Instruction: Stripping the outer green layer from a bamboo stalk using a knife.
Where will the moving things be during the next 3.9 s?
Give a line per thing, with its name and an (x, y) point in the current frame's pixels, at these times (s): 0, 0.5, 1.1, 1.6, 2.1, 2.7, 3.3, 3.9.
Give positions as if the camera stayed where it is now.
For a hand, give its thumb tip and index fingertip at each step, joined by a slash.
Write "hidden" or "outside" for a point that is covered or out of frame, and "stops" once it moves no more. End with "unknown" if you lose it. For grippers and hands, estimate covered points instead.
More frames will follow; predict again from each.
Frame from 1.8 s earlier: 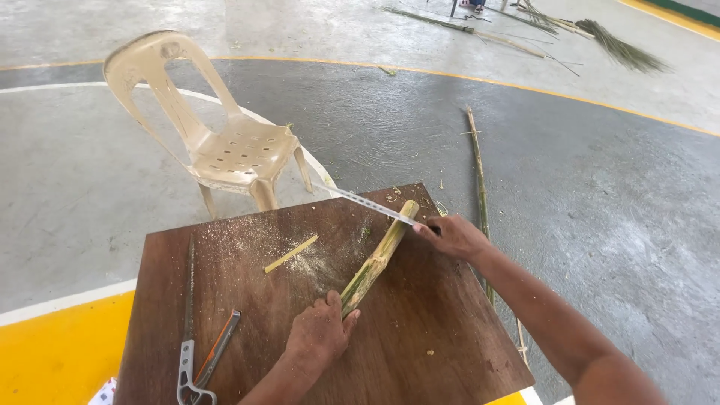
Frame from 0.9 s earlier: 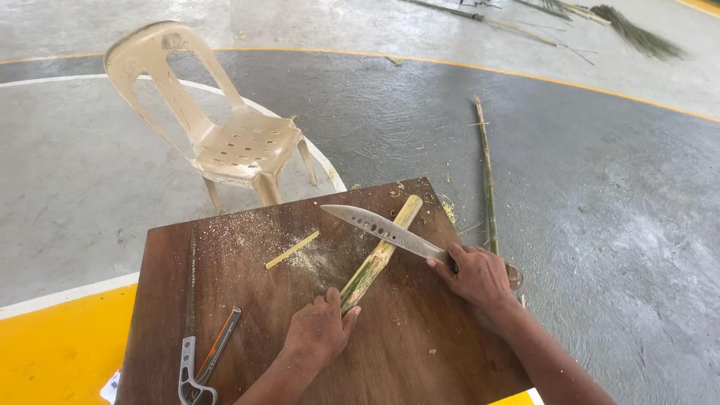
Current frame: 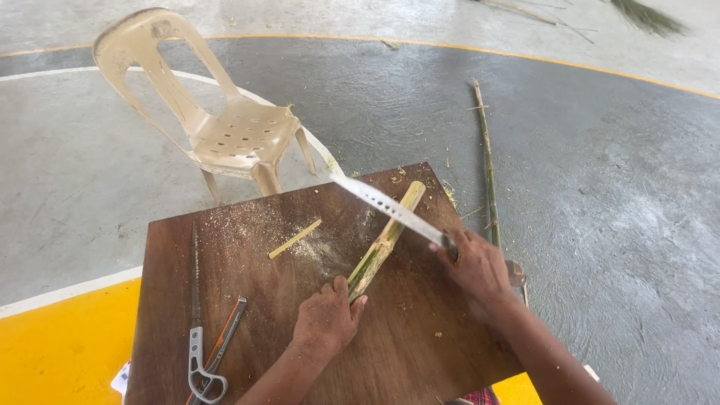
large knife with perforated blade: (419, 224) (414, 221) (393, 235) (420, 189) (431, 184) (391, 225) (386, 225) (388, 219)
left hand: (362, 299)/(338, 295) (361, 299)/(338, 296) (360, 301)/(337, 294) (360, 303)/(338, 275) (362, 298)/(339, 275) (352, 297)/(331, 293) (355, 294)/(335, 290) (357, 296)/(336, 286)
right hand: (433, 252)/(448, 233) (425, 243)/(442, 238) (412, 243)/(434, 252) (434, 212)/(452, 232) (446, 205)/(463, 227) (410, 244)/(429, 248) (414, 226)/(431, 230) (413, 223)/(431, 225)

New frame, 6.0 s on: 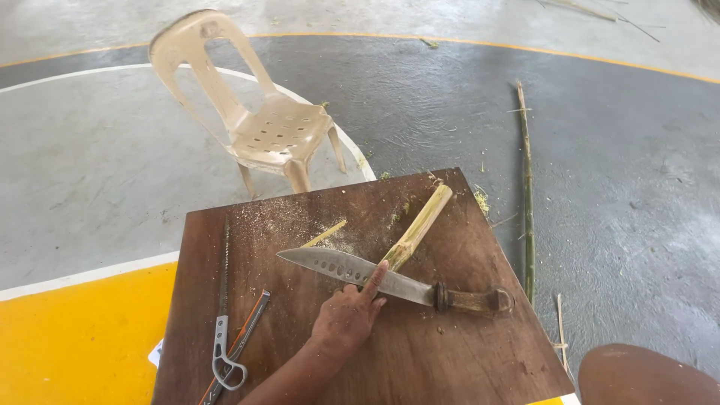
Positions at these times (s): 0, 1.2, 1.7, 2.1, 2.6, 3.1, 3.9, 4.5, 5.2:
large knife with perforated blade: (399, 286) (422, 267) (449, 228) (430, 231) (443, 211) (439, 194) (468, 190) (432, 213) (444, 186)
short, partly peeled bamboo stalk: (389, 262) (388, 279) (387, 275) (386, 275) (391, 277) (390, 274) stops
left hand: (385, 304)/(383, 261) (382, 308)/(360, 266) (382, 303)/(354, 294) (380, 304)/(353, 288) (384, 310)/(358, 298) (384, 309)/(358, 299) (385, 307)/(358, 291) stops

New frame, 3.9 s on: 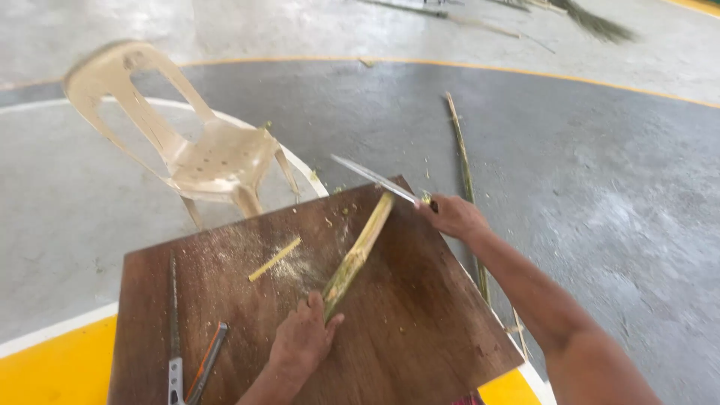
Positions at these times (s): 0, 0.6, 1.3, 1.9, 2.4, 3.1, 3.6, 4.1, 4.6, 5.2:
large knife with perforated blade: (401, 192) (372, 219) (379, 192) (378, 190) (381, 195) (390, 216) (379, 232) (375, 222) (370, 223) (368, 223)
left hand: (340, 316)/(312, 307) (335, 313)/(310, 306) (335, 315)/(311, 302) (336, 313)/(313, 302) (336, 313)/(314, 304) (341, 318)/(316, 312) (340, 320)/(315, 310) (337, 312)/(314, 304) (349, 294)/(332, 264) (347, 292)/(326, 268)
right hand: (414, 214)/(429, 217) (394, 227)/(404, 219) (396, 216)/(405, 207) (393, 212)/(405, 209) (397, 209)/(412, 209) (404, 226)/(416, 228) (402, 246)/(420, 242) (382, 239)/(402, 232) (381, 239)/(400, 227) (378, 240)/(400, 217)

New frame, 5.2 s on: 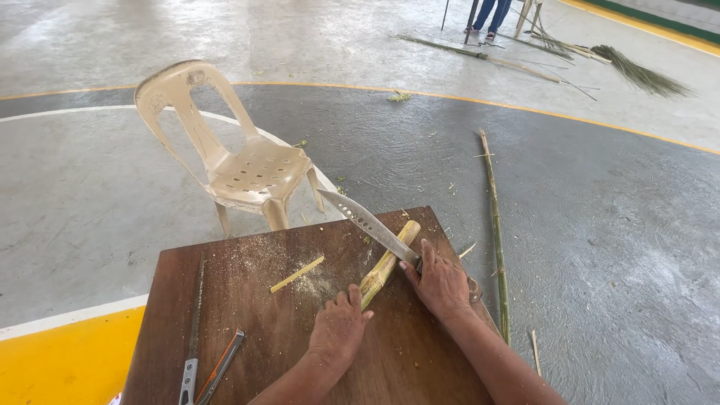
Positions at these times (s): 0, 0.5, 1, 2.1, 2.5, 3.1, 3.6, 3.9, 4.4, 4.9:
large knife with perforated blade: (395, 245) (393, 243) (390, 241) (398, 217) (403, 226) (394, 236) (396, 242) (386, 231) (384, 253) (388, 235)
left hand: (369, 314)/(349, 287) (367, 312)/(346, 295) (366, 314)/(345, 296) (363, 322)/(345, 297) (360, 316)/(342, 300) (363, 319)/(343, 297) (365, 316)/(341, 307) stops
right hand: (404, 264)/(428, 243) (401, 257)/(425, 256) (410, 251)/(425, 246) (411, 240)/(427, 241) (413, 240)/(428, 239) (406, 246)/(426, 247) (411, 258)/(431, 261) (402, 245)/(419, 242) (409, 261)/(422, 256) (407, 253)/(423, 248)

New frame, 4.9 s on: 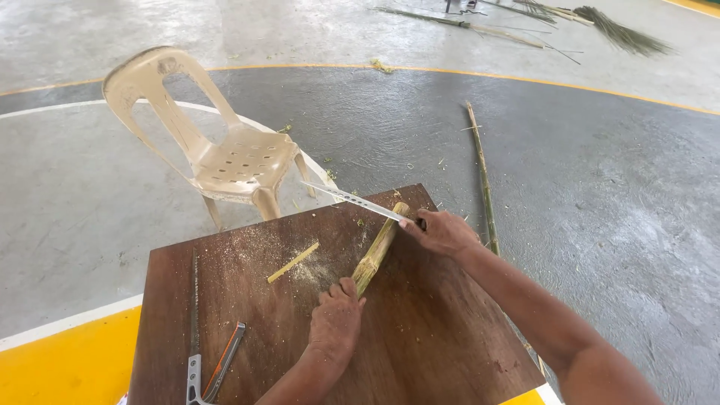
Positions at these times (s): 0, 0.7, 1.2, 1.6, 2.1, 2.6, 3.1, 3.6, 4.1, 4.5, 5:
large knife with perforated blade: (384, 211) (393, 216) (393, 222) (400, 214) (398, 220) (397, 221) (395, 221) (389, 226) (392, 207) (397, 201) (393, 214)
right hand: (404, 228)/(419, 222) (412, 225)/(423, 218) (416, 234)/(429, 231) (417, 228)/(433, 229) (408, 237)/(430, 234) (408, 237)/(430, 237) (409, 238)/(429, 235) (405, 240)/(425, 242) (403, 220)/(418, 220) (407, 221)/(422, 218) (409, 229)/(427, 226)

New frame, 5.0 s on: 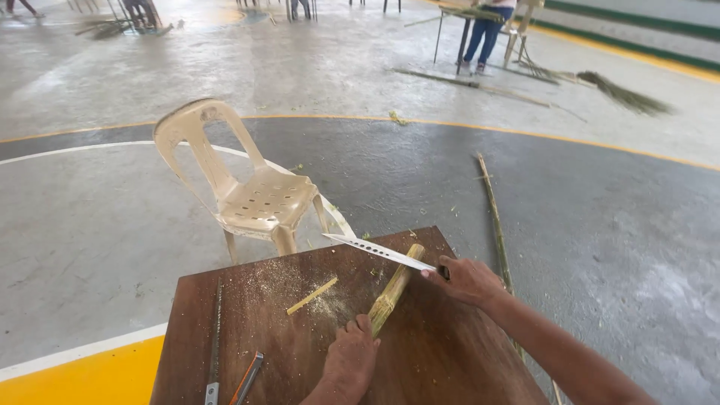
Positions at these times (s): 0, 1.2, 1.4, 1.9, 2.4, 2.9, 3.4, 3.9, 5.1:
large knife with perforated blade: (408, 261) (414, 246) (408, 272) (418, 251) (397, 291) (417, 251) (401, 285) (416, 262) (427, 257)
right hand: (424, 276)/(442, 274) (428, 266)/(436, 264) (426, 278)/(435, 272) (429, 272)/(441, 271) (427, 299)/(434, 292) (431, 268)/(442, 266) (427, 297)/(443, 300) (433, 279)/(445, 279) (441, 277)/(455, 280)

